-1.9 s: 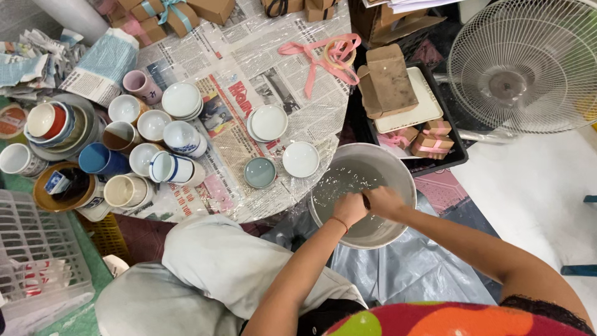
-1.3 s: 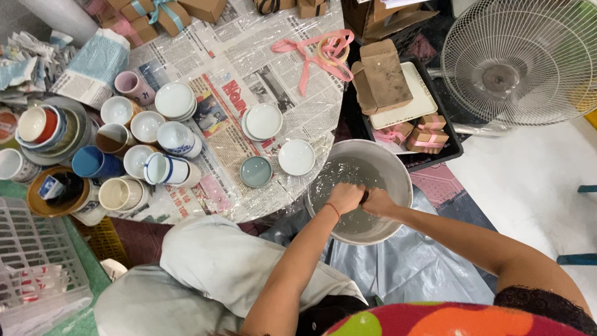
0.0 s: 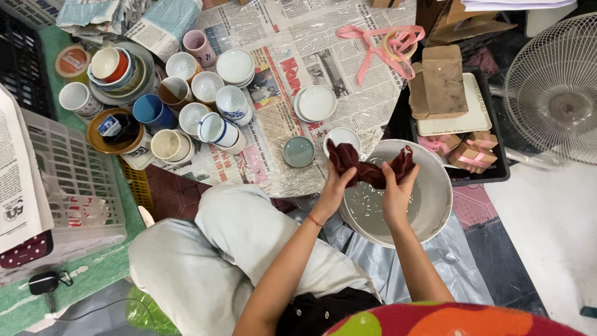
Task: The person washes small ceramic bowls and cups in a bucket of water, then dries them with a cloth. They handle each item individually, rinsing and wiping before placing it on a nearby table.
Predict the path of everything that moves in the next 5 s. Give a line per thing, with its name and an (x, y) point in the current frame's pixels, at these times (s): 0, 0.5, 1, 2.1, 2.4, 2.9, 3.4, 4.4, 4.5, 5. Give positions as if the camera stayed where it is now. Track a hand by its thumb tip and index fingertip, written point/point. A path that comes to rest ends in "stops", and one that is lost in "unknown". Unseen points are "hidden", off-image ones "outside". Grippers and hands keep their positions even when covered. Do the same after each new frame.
dark red cloth: (370, 172) (361, 195) (398, 186) (339, 137) (342, 148) (333, 158) (333, 175) (350, 189) (345, 194) (388, 188)
blue-and-white patterned ceramic lid: (341, 140) (341, 140) (341, 140) (329, 153) (330, 165) (319, 184) (329, 166) (326, 204) (325, 208) (347, 196)
left hand: (348, 171)/(342, 157) (353, 170)/(356, 177) (336, 164)/(342, 175) (318, 165)/(323, 164) (313, 158)/(330, 153) (308, 164)/(332, 156) (314, 170)/(340, 159) (305, 180)/(338, 152) (321, 176)/(353, 159) (304, 205)/(327, 211)
right hand: (386, 167)/(396, 164) (351, 212)/(366, 185) (437, 176)/(424, 166) (330, 162)/(347, 124) (330, 178)/(348, 136) (326, 179)/(327, 168) (319, 194)/(324, 187) (339, 194)/(346, 172) (335, 195)/(340, 178) (364, 181)/(368, 176)

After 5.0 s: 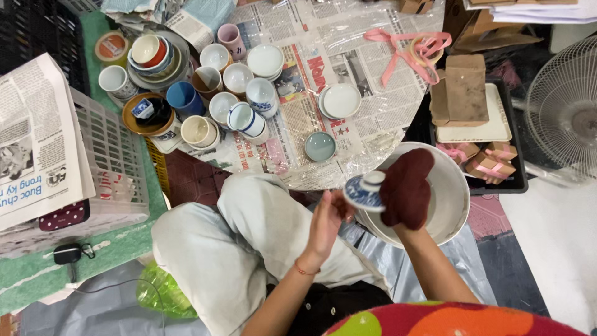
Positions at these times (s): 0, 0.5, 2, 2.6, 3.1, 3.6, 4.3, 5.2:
dark red cloth: (407, 189) (393, 176) (346, 169) (357, 144) (337, 82) (316, 81) (365, 87) (359, 134)
blue-and-white patterned ceramic lid: (367, 192) (352, 188) (319, 152) (323, 136) (314, 81) (304, 83) (293, 85) (293, 85)
left hand: (324, 197)/(347, 205) (335, 197)/(343, 197) (301, 164)/(309, 173) (301, 136)/(311, 135) (297, 116)/(299, 109) (297, 122)/(294, 117) (306, 135)/(305, 125) (305, 133)/(303, 123)
right hand: (383, 179)/(387, 175) (376, 195)/(373, 184) (327, 189)/(331, 166) (350, 152)/(354, 130) (314, 97)/(327, 90) (292, 89)/(292, 87) (391, 62)/(381, 78) (352, 105)/(362, 104)

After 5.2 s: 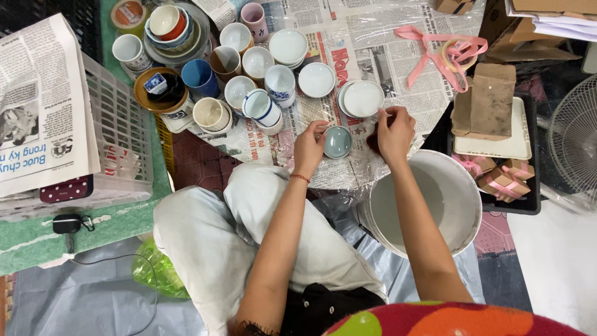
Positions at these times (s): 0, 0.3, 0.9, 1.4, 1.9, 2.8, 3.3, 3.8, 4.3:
cream ceramic lid with dark markings: (363, 98) (362, 100) (417, 114) (428, 200) (405, 199) (415, 195) (412, 199) (423, 195) (410, 193)
left hand: (326, 135)/(325, 124) (325, 137)/(326, 128) (346, 135)/(345, 127) (398, 192)/(401, 195) (373, 192)/(380, 198) (388, 185)/(400, 191) (390, 188)/(399, 196) (394, 190)/(397, 193) (384, 188)/(386, 192)
right hand: (379, 113)/(388, 112) (377, 103)/(382, 110) (427, 123)/(422, 124) (426, 198)/(432, 202) (400, 202)/(399, 196) (401, 228)/(409, 202) (405, 226)/(414, 197) (399, 222)/(406, 193) (405, 211)/(401, 201)

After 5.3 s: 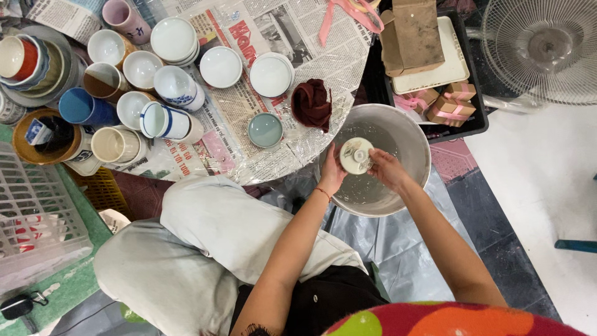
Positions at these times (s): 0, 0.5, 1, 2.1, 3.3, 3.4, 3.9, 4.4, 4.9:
left hand: (332, 146)/(346, 146) (353, 152)/(355, 150) (350, 151)/(353, 148) (345, 149)/(347, 148) (342, 152)/(343, 151) (344, 151)/(345, 153) (340, 149)/(341, 150) (340, 150)/(342, 153) (332, 154)/(322, 156)
right hand: (372, 151)/(366, 152) (370, 144)/(363, 158) (372, 146)/(361, 153) (357, 154)/(362, 139) (368, 143)/(354, 149) (377, 133)/(363, 135) (366, 158)/(359, 167) (370, 137)/(356, 137) (357, 149)/(360, 151)

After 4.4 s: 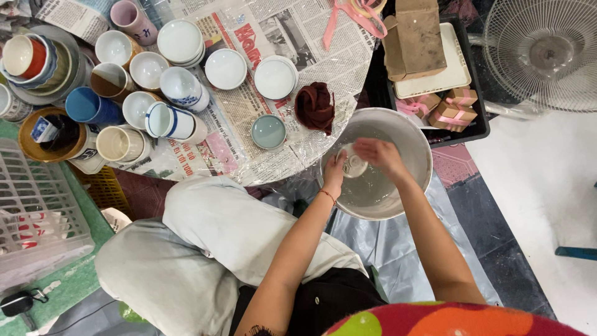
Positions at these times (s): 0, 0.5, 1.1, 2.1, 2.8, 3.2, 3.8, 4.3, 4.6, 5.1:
dark red cloth: (314, 107) (314, 107) (314, 107) (314, 107) (314, 107) (314, 107) (361, 98) (348, 172) (402, 170) (359, 180)
cream ceramic lid with dark markings: (353, 161) (359, 157) (359, 159) (352, 163) (368, 158) (378, 162) (374, 170) (398, 186) (393, 182) (382, 174)
left hand: (344, 152)/(345, 155) (335, 156)/(325, 158) (332, 157)/(333, 153) (343, 149)/(353, 152) (355, 152)/(349, 147) (371, 157)/(372, 144) (360, 100)/(351, 91) (427, 154)/(422, 147) (434, 233)/(456, 224) (361, 170)/(363, 154)
right hand: (374, 140)/(360, 140) (360, 152)/(363, 154) (352, 170)/(349, 166) (361, 187)/(352, 163) (381, 159)/(375, 162) (380, 169)/(379, 171) (381, 177)/(379, 176) (412, 191)/(400, 187) (420, 181)/(406, 171) (401, 183)/(391, 184)

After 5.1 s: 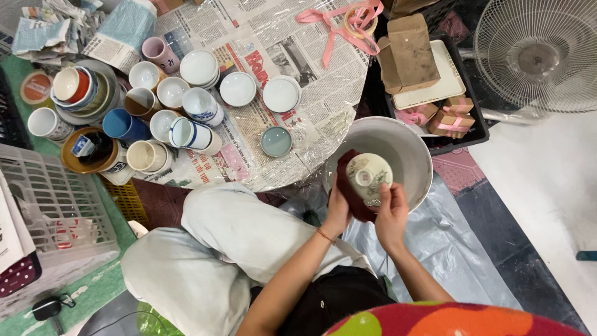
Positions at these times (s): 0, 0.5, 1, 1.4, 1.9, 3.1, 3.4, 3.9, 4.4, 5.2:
dark red cloth: (351, 187) (329, 179) (340, 185) (360, 185) (358, 188) (346, 196) (351, 189) (346, 197) (337, 193) (340, 193)
cream ceramic lid with dark markings: (368, 178) (354, 196) (355, 191) (353, 193) (355, 186) (347, 191) (361, 204) (357, 193) (340, 179) (344, 179)
left hand: (349, 176)/(351, 162) (326, 173)/(354, 173) (333, 177)/(358, 177) (331, 178)/(356, 177) (344, 181)/(352, 173) (335, 176)/(342, 176) (346, 181)/(351, 182) (341, 180)/(346, 179) (324, 173)/(329, 170) (329, 177)/(333, 174)
right hand: (386, 185)/(378, 188) (372, 191)/(367, 194) (369, 182)/(367, 183) (390, 179)/(377, 188) (364, 196)/(369, 182) (356, 190)/(357, 180) (360, 186)/(353, 183) (364, 178)/(357, 172) (350, 188)/(350, 179) (357, 187)/(358, 173)

